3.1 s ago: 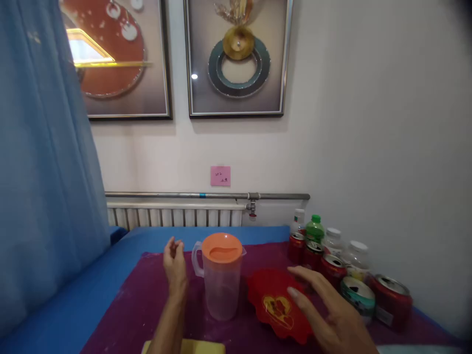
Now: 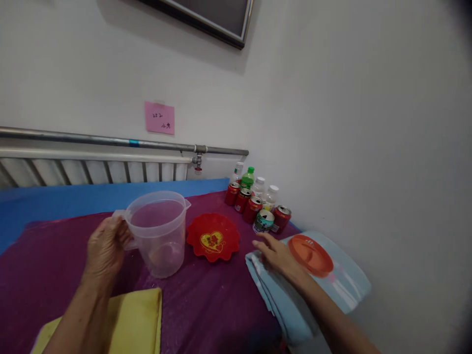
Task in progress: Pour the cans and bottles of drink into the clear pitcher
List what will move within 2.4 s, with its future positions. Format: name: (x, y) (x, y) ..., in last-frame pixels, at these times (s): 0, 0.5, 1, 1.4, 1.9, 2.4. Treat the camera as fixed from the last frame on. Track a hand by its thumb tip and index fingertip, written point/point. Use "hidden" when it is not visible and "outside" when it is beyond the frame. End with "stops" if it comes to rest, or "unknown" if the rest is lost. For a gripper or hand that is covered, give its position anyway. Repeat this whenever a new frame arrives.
clear plastic pitcher: (161, 237) (161, 237) (162, 243) (174, 246) (174, 249) (175, 238)
red scalloped bowl: (213, 238) (213, 237) (219, 210) (210, 176) (184, 172) (174, 176)
left hand: (128, 213)/(120, 224) (125, 214)/(125, 218) (124, 214)/(128, 214) (139, 213)/(142, 218) (138, 213)/(139, 224) (135, 214)/(137, 224)
right hand: (255, 241)/(254, 239) (229, 232)/(230, 235) (237, 203)/(236, 207) (239, 179)/(239, 178) (223, 173)/(221, 174) (220, 185)/(210, 169)

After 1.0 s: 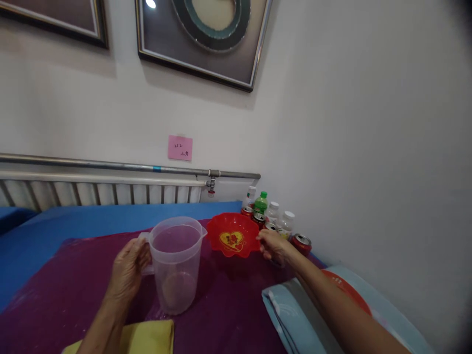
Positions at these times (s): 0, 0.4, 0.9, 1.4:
clear plastic pitcher: (177, 268) (187, 273) (186, 277) (190, 262)
red scalloped bowl: (232, 236) (224, 203) (202, 200) (195, 206)
left hand: (147, 237)/(148, 237) (159, 237)/(160, 241) (159, 236)/(158, 247) (156, 237)/(155, 247)
right hand: (250, 229)/(250, 234) (251, 206)/(251, 205) (236, 200)/(234, 202) (234, 213)/(225, 199)

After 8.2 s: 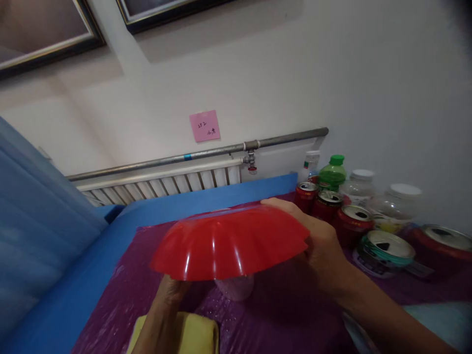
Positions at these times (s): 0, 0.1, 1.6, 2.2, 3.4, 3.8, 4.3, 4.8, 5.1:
clear plastic pitcher: (234, 286) (235, 291) (233, 274) (230, 263) stops
red scalloped bowl: (230, 242) (232, 246) (226, 233) (232, 199) (217, 214) (225, 197) (235, 180) (213, 225) (217, 212)
left hand: (183, 252)/(180, 240) (182, 250)/(180, 240) (189, 254)/(184, 258) (191, 252)/(190, 264) (192, 252)/(193, 257) (194, 251)/(194, 256) (193, 253)/(196, 253) (193, 253)/(195, 249) (191, 252)/(192, 259)
right hand: (273, 233)/(262, 208) (271, 231)/(263, 207) (276, 226)/(261, 215) (276, 207)/(269, 211) (271, 213)/(269, 224) (273, 209)/(271, 212) (271, 208)/(268, 205) (270, 232)/(258, 206) (269, 225)/(255, 204)

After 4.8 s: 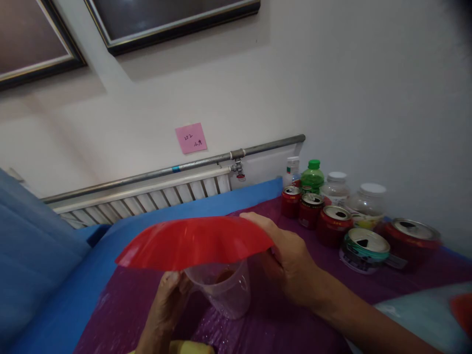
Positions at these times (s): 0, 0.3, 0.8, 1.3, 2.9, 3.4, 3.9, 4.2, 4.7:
red scalloped bowl: (195, 243) (200, 229) (212, 221) (209, 225) (260, 231) stops
green and teal can: (364, 251) (364, 251) (364, 251) (364, 251) (364, 251) (368, 239) (371, 258) (252, 328) (162, 254)
left hand: (181, 272)/(184, 267) (179, 272)/(182, 278) (173, 269)/(178, 270) (175, 270)/(177, 271) unknown
right hand: (254, 243)/(240, 218) (253, 235)/(238, 216) (261, 224)/(248, 212) (258, 225)/(253, 233) (294, 225)/(290, 211) (356, 252)/(351, 227) (358, 253)/(350, 214) (251, 293)/(241, 200) (194, 246)/(199, 188)

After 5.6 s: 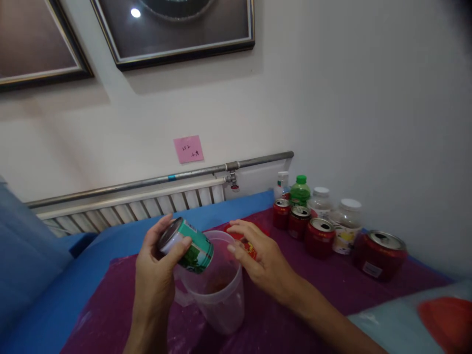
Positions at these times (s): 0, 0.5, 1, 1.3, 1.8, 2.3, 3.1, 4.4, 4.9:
green and teal can: (187, 246) (196, 246) (200, 247) (199, 247) (190, 242) (188, 241) (188, 242) (187, 241) (179, 245)
left hand: (186, 233)/(169, 217) (202, 238)/(181, 220) (206, 238)/(185, 222) (204, 239)/(183, 221) (186, 233)/(167, 219) (182, 233)/(162, 218) (184, 233)/(164, 218) (179, 235)/(163, 218) (173, 259)/(160, 226)
right hand: (231, 245)/(224, 233) (231, 248)/(219, 240) (231, 246)/(219, 241) (233, 246)/(219, 242) (231, 247)/(219, 243) (231, 247)/(220, 243) (231, 248)/(220, 244) stops

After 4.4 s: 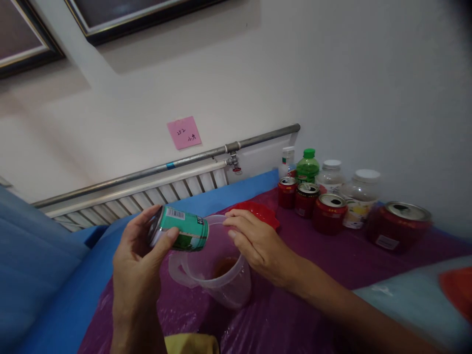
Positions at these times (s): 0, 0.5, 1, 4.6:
green and teal can: (179, 229) (172, 234) (158, 237) (152, 239)
red drink can: (329, 213) (329, 213) (329, 213) (298, 234)
left hand: (174, 223)/(157, 206) (170, 248)/(155, 215) (163, 248)/(149, 220) (273, 299)/(249, 238)
right hand: (233, 230)/(221, 230) (233, 230)/(221, 231) (233, 229)/(220, 227) (306, 233)/(288, 181)

